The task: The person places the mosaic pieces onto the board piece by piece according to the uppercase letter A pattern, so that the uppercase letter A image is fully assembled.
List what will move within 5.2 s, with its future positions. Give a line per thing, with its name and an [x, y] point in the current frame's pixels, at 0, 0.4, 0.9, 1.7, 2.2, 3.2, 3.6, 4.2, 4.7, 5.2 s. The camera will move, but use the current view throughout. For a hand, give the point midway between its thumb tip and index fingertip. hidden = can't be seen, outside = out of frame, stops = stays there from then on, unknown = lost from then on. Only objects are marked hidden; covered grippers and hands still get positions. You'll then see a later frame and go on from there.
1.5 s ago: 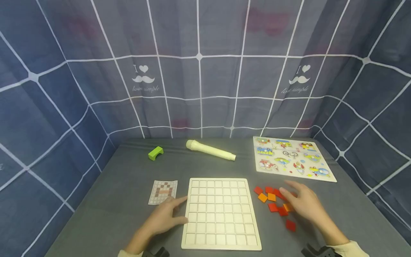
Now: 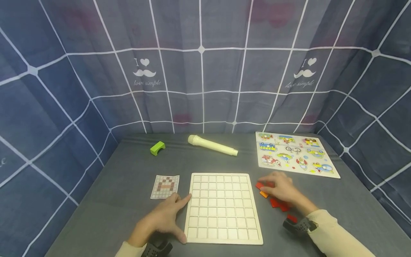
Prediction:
cream wooden grid board: [223, 207] [225, 197] [227, 193] stops
red square mosaic tile: [259, 186] [259, 186] [262, 184] [263, 183] [242, 173] [225, 166] stops
left hand: [188, 219] [191, 211] [193, 208] [195, 206] [195, 206] [195, 206] [195, 206] [194, 206] stops
right hand: [258, 186] [259, 187] [263, 185] [265, 186] [244, 177] [226, 168] [231, 166] [255, 189] [257, 189] [260, 191]

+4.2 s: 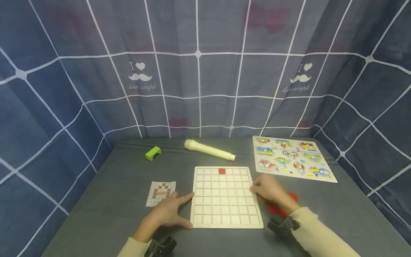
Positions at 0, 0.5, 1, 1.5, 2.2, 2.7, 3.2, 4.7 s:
red square mosaic tile: hidden hidden hidden hidden [281, 190] [280, 190] [279, 192] [219, 180]
right hand: [253, 194] [255, 194] [258, 196] [262, 201] [275, 192] [276, 192] [280, 194] [220, 185]

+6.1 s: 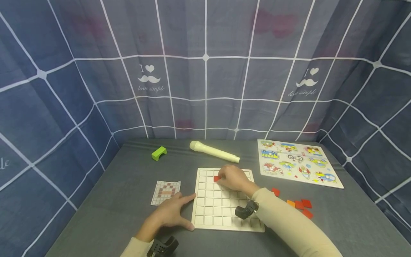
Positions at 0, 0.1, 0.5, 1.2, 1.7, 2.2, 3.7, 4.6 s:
red square mosaic tile: [306, 203] [306, 203] [306, 203] [306, 203] [306, 203] hidden [306, 204] [278, 187]
right hand: [216, 183] [217, 183] [216, 182] [216, 182] [233, 180] [298, 196] [310, 210] [279, 191]

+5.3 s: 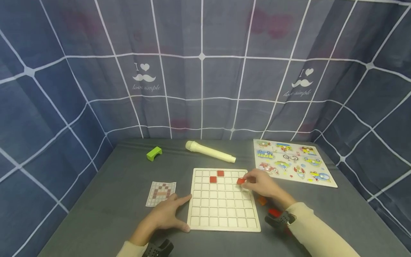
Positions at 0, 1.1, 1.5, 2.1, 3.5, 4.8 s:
red square mosaic tile: [241, 181] [229, 180] stops
right hand: [242, 184] [229, 183] [229, 182] [228, 182] [242, 175] [303, 218]

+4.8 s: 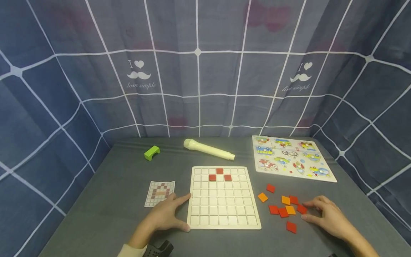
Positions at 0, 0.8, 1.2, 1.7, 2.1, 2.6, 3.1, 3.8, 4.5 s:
red square mosaic tile: [302, 209] [296, 194] [275, 192] [255, 191] [231, 192] [210, 189] [205, 186] stops
right hand: [303, 214] [298, 198] [277, 196] [256, 196] [233, 196] [211, 192] [205, 188] stops

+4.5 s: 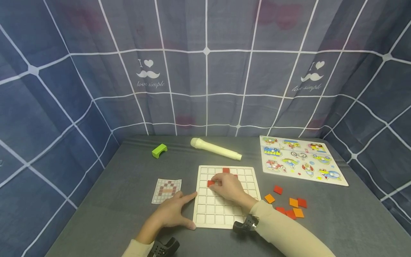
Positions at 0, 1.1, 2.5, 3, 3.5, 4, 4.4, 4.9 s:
red square mosaic tile: [278, 190] [278, 190] [278, 189] [278, 188] [266, 184] [235, 190] [218, 192] [211, 192]
right hand: [209, 186] [208, 186] [280, 192] [278, 192] [267, 188] [235, 195] [218, 196] [211, 195]

